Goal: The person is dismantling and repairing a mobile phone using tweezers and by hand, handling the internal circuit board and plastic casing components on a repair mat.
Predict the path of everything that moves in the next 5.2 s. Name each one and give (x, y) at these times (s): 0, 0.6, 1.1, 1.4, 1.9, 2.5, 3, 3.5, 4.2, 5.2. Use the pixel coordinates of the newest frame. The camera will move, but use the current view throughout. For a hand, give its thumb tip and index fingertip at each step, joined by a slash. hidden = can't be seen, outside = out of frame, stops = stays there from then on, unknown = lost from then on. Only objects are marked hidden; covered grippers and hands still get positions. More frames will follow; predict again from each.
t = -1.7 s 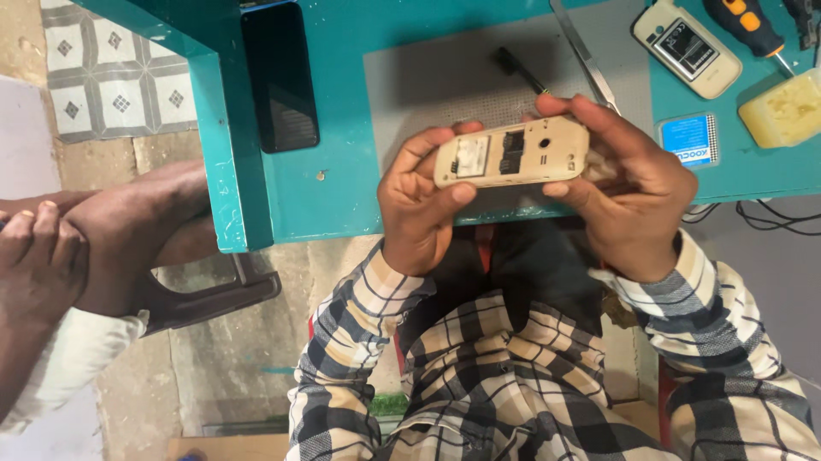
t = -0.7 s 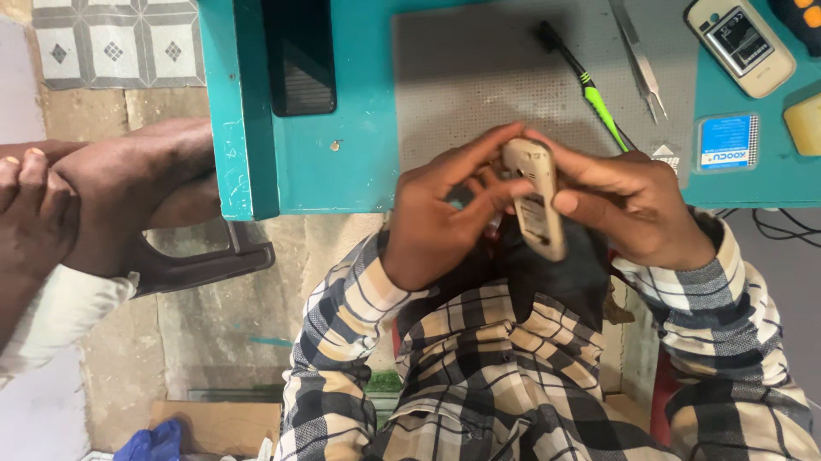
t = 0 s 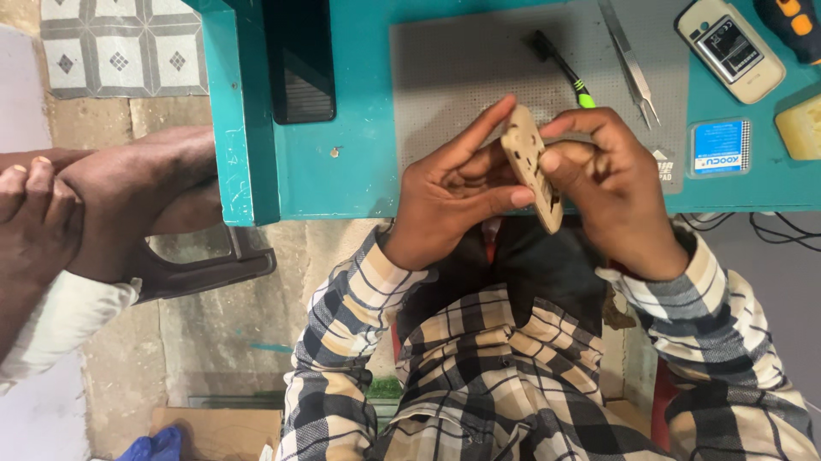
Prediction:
beige mobile phone body with open back: (534, 168) (518, 164) (518, 164) (515, 163) (518, 163) (528, 166) (538, 168) (536, 170) (543, 180) (553, 190)
left hand: (523, 200)/(503, 103) (509, 187)/(488, 97) (508, 187)/(485, 100) (507, 191)/(478, 95) (510, 198)/(475, 108) (524, 203)/(496, 112) (537, 219)/(514, 123) (543, 212)/(516, 124) (547, 221)/(527, 128) (544, 236)/(534, 139)
right hand: (552, 159)/(543, 132) (541, 211)/(534, 162) (552, 225)/(532, 167) (552, 226)/(530, 165) (550, 216)/(540, 150) (543, 201)/(551, 163) (552, 200)/(555, 182) (548, 189)/(551, 168) (557, 190)/(556, 147) (557, 215)/(564, 136)

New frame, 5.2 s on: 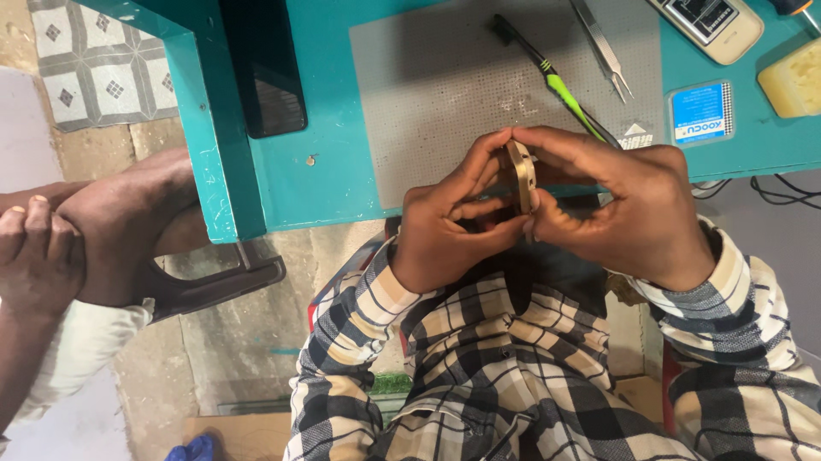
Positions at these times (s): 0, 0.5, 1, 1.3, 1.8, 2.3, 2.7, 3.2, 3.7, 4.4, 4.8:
beige mobile phone body with open back: (523, 181) (522, 183) (520, 184) (519, 185) (522, 181) (515, 175) (518, 163) (522, 166) (516, 180) (506, 178) (507, 180)
left hand: (522, 226)/(501, 129) (524, 218)/(503, 121) (522, 223)/(498, 125) (526, 224)/(499, 126) (522, 219)/(502, 125) (514, 203)/(491, 111) (519, 201)/(504, 113) (519, 206)/(507, 130) (519, 222)/(503, 130) (508, 194)/(495, 108) (505, 189)/(496, 110)
right hand: (530, 206)/(524, 126) (529, 197)/(519, 129) (529, 197)/(520, 132) (530, 196)/(518, 134) (524, 188)/(518, 128) (522, 166)/(511, 110) (528, 163)/(521, 120) (540, 179)/(534, 136) (532, 194)/(525, 142) (511, 176)/(495, 124) (514, 186)/(491, 122)

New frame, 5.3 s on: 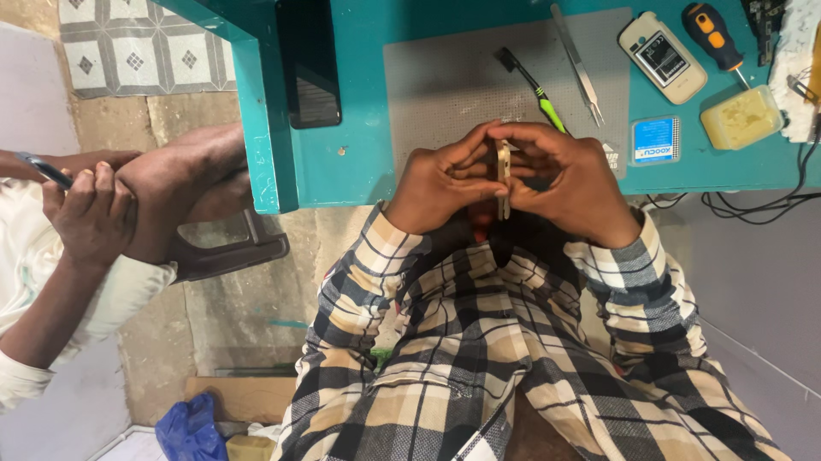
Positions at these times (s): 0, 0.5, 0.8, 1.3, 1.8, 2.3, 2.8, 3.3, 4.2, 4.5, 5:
beige mobile phone body with open back: (503, 177) (503, 180) (503, 182) (505, 184) (503, 184) (503, 183) (506, 173) (506, 169) (513, 179) (515, 182) (519, 197)
left hand: (499, 190)/(493, 118) (498, 194)/(499, 122) (499, 196)/(499, 124) (502, 199)/(500, 126) (501, 199)/(498, 127) (501, 197)/(500, 126) (504, 183)/(500, 116) (509, 186)/(502, 119) (513, 207)/(504, 139) (513, 218)/(507, 147) (513, 232)/(516, 160)
right hand: (502, 185)/(491, 131) (502, 188)/(495, 137) (505, 191)/(497, 139) (510, 180)/(499, 139) (507, 178)/(497, 139) (506, 176)/(497, 141) (506, 163)/(502, 126) (511, 145)/(503, 128) (522, 194)/(520, 151) (517, 202)/(525, 168) (523, 219)/(543, 185)

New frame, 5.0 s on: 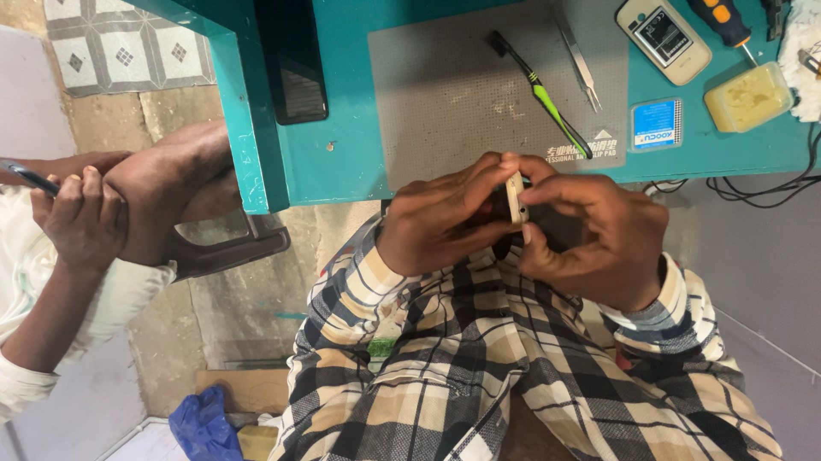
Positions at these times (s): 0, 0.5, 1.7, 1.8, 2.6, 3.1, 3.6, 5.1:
beige mobile phone body with open back: (516, 197) (518, 199) (515, 207) (516, 208) (521, 215) (522, 203) (519, 177) (517, 169)
left hand: (511, 232)/(511, 159) (514, 233)/(510, 158) (507, 232)/(508, 170) (506, 230)/(511, 176) (509, 229)/(517, 185) (503, 216)/(514, 179) (502, 194)/(514, 151) (494, 186)/(511, 141)
right hand: (520, 220)/(541, 184) (521, 223)/(551, 198) (529, 226)/(550, 212) (531, 228)/(553, 213) (534, 228)/(567, 218) (529, 209)/(548, 201) (524, 184)/(547, 167) (526, 153)/(544, 139)

